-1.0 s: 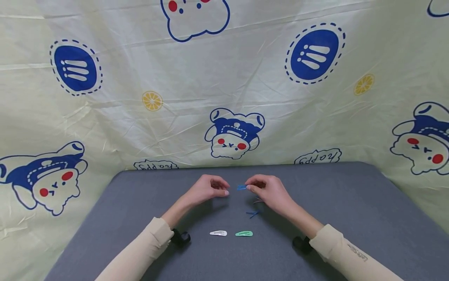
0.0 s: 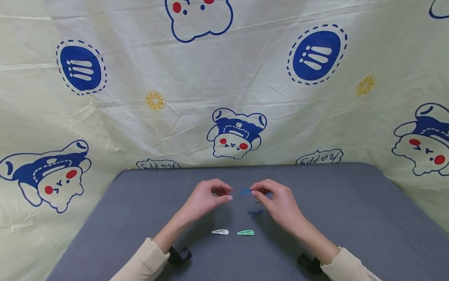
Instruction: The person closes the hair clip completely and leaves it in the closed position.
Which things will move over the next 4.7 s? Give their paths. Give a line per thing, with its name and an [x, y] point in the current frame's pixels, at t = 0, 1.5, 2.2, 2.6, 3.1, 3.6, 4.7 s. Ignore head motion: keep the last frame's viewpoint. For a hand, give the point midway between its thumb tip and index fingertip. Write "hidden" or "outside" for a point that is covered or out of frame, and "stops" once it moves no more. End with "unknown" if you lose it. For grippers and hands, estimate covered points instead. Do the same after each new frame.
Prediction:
blue snap hair clip: [247, 191] [252, 219] [246, 222] [247, 222] [247, 231] [247, 223] [247, 224]
left hand: [240, 193] [249, 220] [251, 223] [251, 222] [250, 227] [251, 222] [249, 224]
right hand: [259, 191] [265, 218] [258, 224] [261, 220] [260, 226] [260, 219] [258, 223]

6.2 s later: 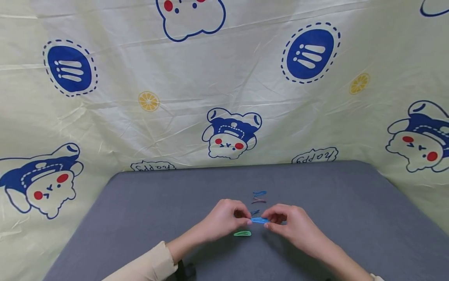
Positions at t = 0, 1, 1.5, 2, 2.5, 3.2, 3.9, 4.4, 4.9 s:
blue snap hair clip: [260, 221] [263, 227] [264, 229] stops
left hand: [259, 221] [263, 229] [264, 231] [264, 231] [263, 220] [256, 196] [256, 191] stops
right hand: [270, 221] [273, 226] [274, 228] [275, 229] [278, 218] [275, 196] [271, 188] [268, 191] [268, 192]

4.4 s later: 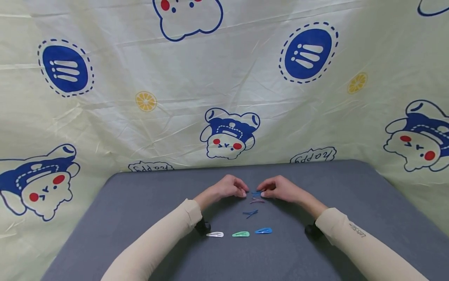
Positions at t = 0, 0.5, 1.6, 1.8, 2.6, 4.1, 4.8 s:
blue snap hair clip: [257, 193] [255, 194] [256, 194] [256, 192] [257, 191] [254, 204] [251, 219]
left hand: [254, 191] [254, 192] [253, 190] [253, 191] [248, 190] [246, 208] [247, 221]
right hand: [267, 191] [266, 192] [267, 192] [267, 190] [268, 191] [266, 205] [263, 216]

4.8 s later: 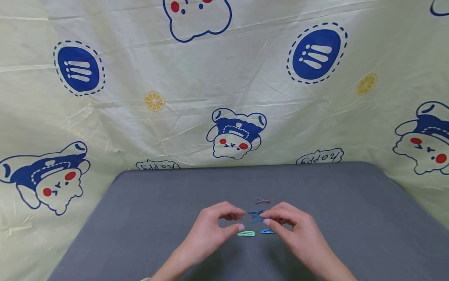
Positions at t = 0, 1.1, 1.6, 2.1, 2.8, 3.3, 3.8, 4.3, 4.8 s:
blue snap hair clip: [258, 219] [253, 222] [255, 225] [255, 231] [254, 223] [255, 226] [253, 227] [243, 232] [232, 241]
left hand: [253, 220] [258, 222] [258, 225] [258, 228] [256, 223] [256, 225] [254, 226] [243, 231] [232, 241]
right hand: [269, 216] [264, 223] [268, 222] [267, 226] [267, 220] [265, 226] [262, 228] [252, 232] [242, 243]

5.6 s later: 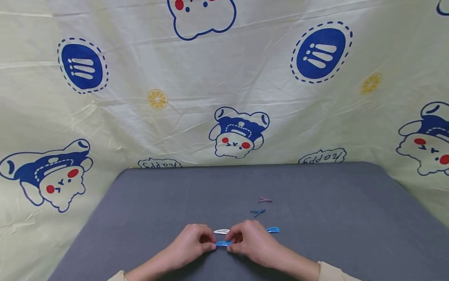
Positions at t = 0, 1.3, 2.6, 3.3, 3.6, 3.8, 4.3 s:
left hand: [225, 244] [226, 243] [244, 215] [255, 211] stops
right hand: [235, 245] [238, 249] [270, 217] [269, 210] stops

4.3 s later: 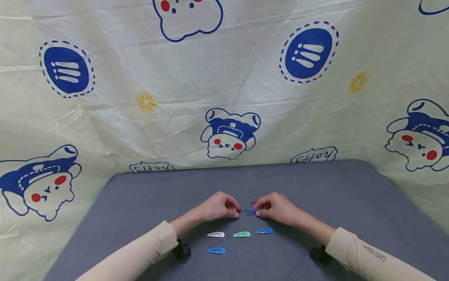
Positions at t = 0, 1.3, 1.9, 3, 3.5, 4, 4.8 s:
blue snap hair clip: [251, 212] [249, 206] [250, 205] [250, 219] [249, 222] [242, 228] [240, 234]
left hand: [247, 211] [239, 202] [239, 207] [238, 221] [239, 225] [241, 228] [245, 234]
right hand: [262, 211] [260, 205] [260, 204] [262, 216] [261, 218] [255, 225] [251, 229]

